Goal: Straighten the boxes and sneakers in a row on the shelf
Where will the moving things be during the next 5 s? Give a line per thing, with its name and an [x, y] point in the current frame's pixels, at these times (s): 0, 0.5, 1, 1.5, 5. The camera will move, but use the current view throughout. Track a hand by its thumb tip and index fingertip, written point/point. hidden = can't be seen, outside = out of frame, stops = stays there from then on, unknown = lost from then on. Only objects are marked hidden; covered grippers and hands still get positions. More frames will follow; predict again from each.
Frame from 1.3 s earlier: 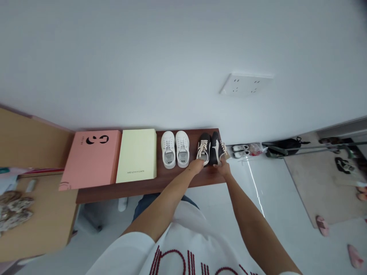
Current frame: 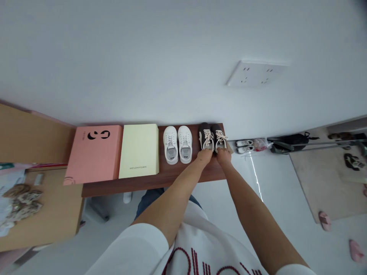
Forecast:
left hand: [208, 155]/[211, 154] [194, 163]/[199, 152] [149, 189]/[153, 178] [174, 166]/[176, 159] [136, 172]/[123, 158]
right hand: [220, 154]/[218, 152] [209, 155]/[209, 149] [185, 172]/[183, 167] [186, 163]/[184, 161] [152, 166]/[151, 166]

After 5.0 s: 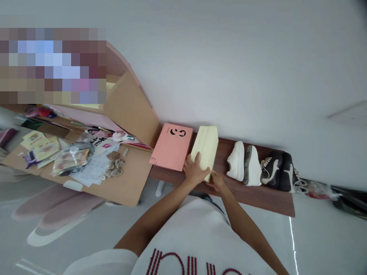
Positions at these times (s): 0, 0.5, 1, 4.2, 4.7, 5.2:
pink shoebox: [171, 147] [171, 147] hidden [181, 148] [180, 149] [177, 148]
pale yellow shoebox: [205, 150] [214, 157] [210, 153] stops
left hand: [207, 170]/[197, 155] [209, 180]/[210, 168] unknown
right hand: [214, 170]/[210, 170] [226, 163]/[228, 161] [216, 162]/[220, 159] [180, 159]/[188, 159] unknown

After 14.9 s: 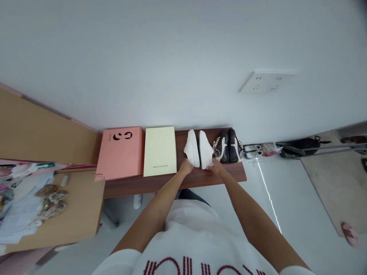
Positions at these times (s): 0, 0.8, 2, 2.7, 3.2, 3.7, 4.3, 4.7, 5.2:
white sneaker: [192, 149] [189, 145] [185, 145] stops
white sneaker: [206, 150] [205, 147] [198, 144] stops
left hand: [193, 167]/[192, 162] [193, 165]/[193, 159] [190, 159]/[190, 160] [207, 157]/[207, 155] [219, 166]/[218, 152] [220, 163]/[220, 161] [220, 156]/[221, 158] [220, 156]/[221, 155] [219, 152]/[218, 149]
right hand: [206, 168]/[208, 163] [205, 165]/[206, 162] [200, 160]/[199, 160] [212, 155]/[214, 152] unknown

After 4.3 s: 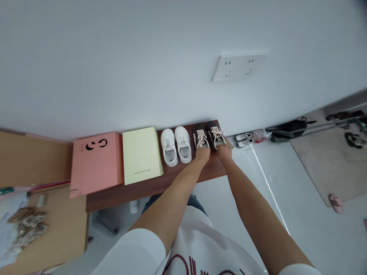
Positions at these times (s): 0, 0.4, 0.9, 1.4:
left hand: [206, 153]/[207, 154] [206, 152]/[207, 151] [203, 149]/[202, 146] [150, 178]/[152, 170]

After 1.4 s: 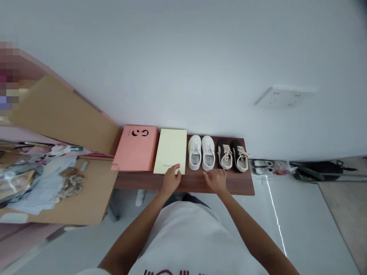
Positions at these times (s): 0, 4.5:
left hand: [178, 172]/[180, 166] [193, 165]/[190, 158]
right hand: [206, 174]/[207, 176] [217, 165]/[215, 164]

